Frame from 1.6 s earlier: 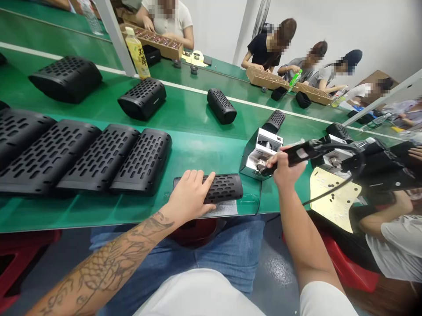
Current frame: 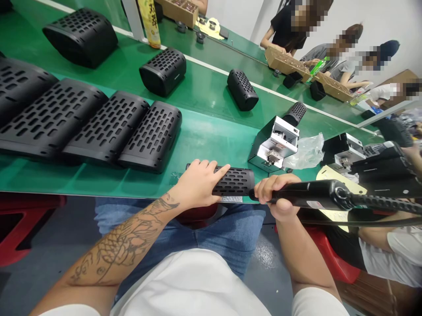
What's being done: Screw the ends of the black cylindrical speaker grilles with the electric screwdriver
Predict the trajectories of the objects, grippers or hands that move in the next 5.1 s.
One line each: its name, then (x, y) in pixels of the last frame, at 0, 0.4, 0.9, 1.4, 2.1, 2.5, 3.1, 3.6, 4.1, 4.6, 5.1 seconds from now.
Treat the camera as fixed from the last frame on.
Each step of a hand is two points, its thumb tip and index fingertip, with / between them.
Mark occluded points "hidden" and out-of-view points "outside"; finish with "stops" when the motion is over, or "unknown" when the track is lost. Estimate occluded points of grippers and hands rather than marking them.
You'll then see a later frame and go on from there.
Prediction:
black electric screwdriver: (303, 194) (298, 192) (317, 145) (322, 192) (272, 183) (268, 187) (314, 143) (324, 144) (327, 159) (308, 178) (349, 246)
left hand: (220, 195)/(227, 167) (219, 196)/(226, 167) (218, 193)/(223, 166) (204, 195)/(198, 160) (204, 196)/(201, 166) (203, 195)/(201, 166) (205, 196)/(197, 160) (206, 197)/(198, 163) (204, 196)/(198, 166) (199, 209)/(196, 201) (239, 216)/(247, 208)
right hand: (283, 207)/(276, 193) (277, 208)/(272, 194) (303, 133)/(302, 140) (310, 196)/(295, 173) (237, 193)/(245, 185) (228, 200)/(237, 191) (298, 131)/(301, 139) (312, 131)/(312, 138) (315, 147)/(315, 149) (300, 166)/(299, 169) (371, 263)/(350, 233)

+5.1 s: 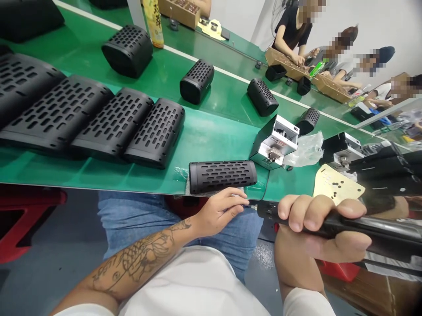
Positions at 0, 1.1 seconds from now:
black electric screwdriver: (346, 228) (244, 193)
left hand: (241, 208)/(249, 201) (204, 198)/(199, 161)
right hand: (366, 242)/(347, 216) (220, 195)/(219, 180)

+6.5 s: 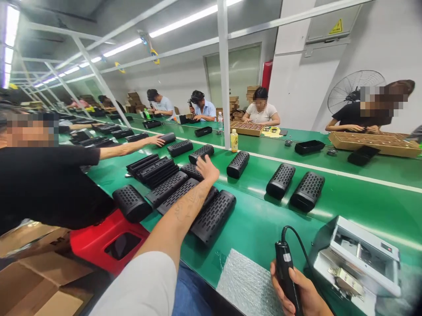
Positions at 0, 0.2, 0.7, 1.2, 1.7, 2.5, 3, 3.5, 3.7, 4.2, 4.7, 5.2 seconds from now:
black electric screwdriver: (286, 274) (286, 281) (286, 280) (288, 279) (288, 279) (287, 274) (289, 279) (288, 273) (291, 279) (290, 277) (291, 281) (307, 289)
black speaker with slotted grille: (281, 180) (281, 180) (281, 180) (286, 179) (287, 181) (277, 177) (274, 177) (228, 171) (200, 167) (166, 183) (174, 178) (174, 178)
black speaker with slotted grille: (238, 164) (238, 164) (238, 164) (238, 164) (238, 164) (238, 164) (238, 164) (238, 164) (238, 164) (238, 164) (238, 164) (262, 169)
left hand: (225, 167)/(221, 167) (224, 173)/(220, 169) (251, 172)/(249, 167) (298, 182)/(282, 171) (294, 177)/(291, 179) (285, 187)/(273, 172) (287, 180)/(277, 176) unknown
right hand: (287, 268)/(271, 273) (286, 267)/(271, 272) (285, 264)/(269, 269) (290, 265)/(271, 273) (292, 267)/(271, 274) (289, 262)/(271, 268) (294, 273)/(274, 281) (291, 268)/(276, 277) (289, 266)/(274, 272) (288, 259)/(274, 266) (289, 264)/(275, 272) (302, 283)/(286, 276)

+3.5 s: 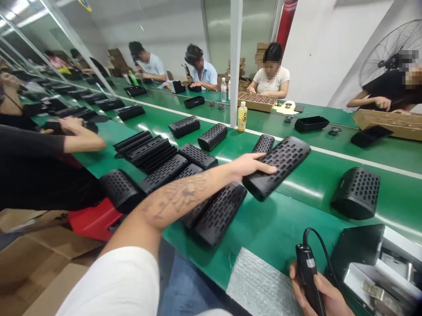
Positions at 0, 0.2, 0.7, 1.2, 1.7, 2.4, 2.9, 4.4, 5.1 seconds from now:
black electric screwdriver: (309, 279) (311, 284) (310, 282) (312, 289) outside outside hidden hidden hidden
black speaker with slotted grille: (243, 161) (209, 157) (165, 173) (167, 176) stops
black speaker with slotted grille: (263, 146) (263, 146) (263, 146) (263, 146) (286, 158) outside (272, 310) (271, 309) (276, 311)
right hand: (315, 277)/(292, 279) (310, 271)/(290, 273) (309, 264)/(289, 265) (312, 272)/(292, 273) outside/(317, 297) outside unknown

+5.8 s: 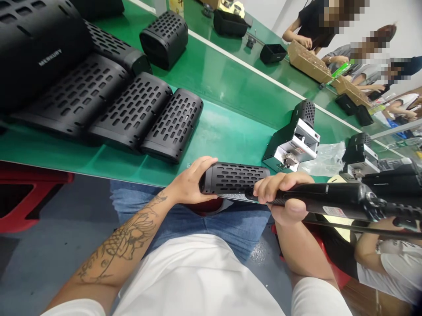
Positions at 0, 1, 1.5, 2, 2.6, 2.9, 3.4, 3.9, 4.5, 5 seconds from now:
black electric screwdriver: (316, 197) (334, 192) (348, 156) (346, 236) (279, 211) (270, 206) (379, 160) (347, 159) (345, 201) (333, 198)
black speaker with slotted grille: (235, 179) (233, 180) (238, 178) (240, 179) (237, 180) (237, 180) (229, 182) (226, 173) stops
left hand: (216, 196)/(218, 160) (215, 194)/(218, 161) (217, 192)/(221, 161) (221, 196)/(223, 162) (224, 197)/(226, 163) (223, 195)/(226, 161) (222, 228)/(231, 215) (234, 192)/(246, 165) (236, 191)/(246, 163) (238, 191)/(246, 163)
right hand: (293, 207)/(281, 195) (323, 198)/(301, 183) (336, 141)/(329, 150) (344, 268)/(297, 208) (232, 220)/(242, 204) (225, 217)/(236, 203) (363, 145)/(351, 149) (343, 146)/(334, 151) (313, 199)/(307, 195) (295, 202)/(297, 198)

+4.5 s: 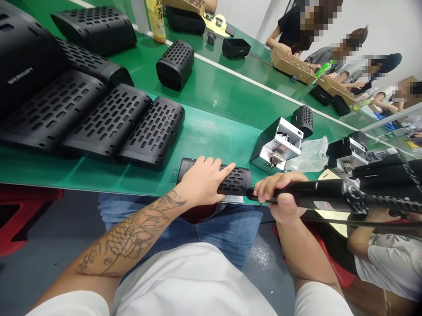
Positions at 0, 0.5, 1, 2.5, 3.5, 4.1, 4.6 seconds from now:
black electric screwdriver: (311, 194) (301, 193) (343, 155) (276, 191) (335, 162) (239, 190) hidden
black speaker with slotted grille: (215, 177) (215, 177) (218, 178) (221, 181) (223, 180) stops
left hand: (223, 194)/(232, 165) (225, 194)/(232, 165) (229, 192)/(231, 163) (204, 198)/(198, 162) (204, 199)/(200, 163) (208, 201)/(203, 163) (209, 202)/(204, 165)
right hand: (281, 195)/(280, 192) (265, 200)/(270, 196) (323, 144)/(318, 148) (233, 196)/(246, 194) (322, 151)/(314, 152) (198, 213)/(212, 190) unknown

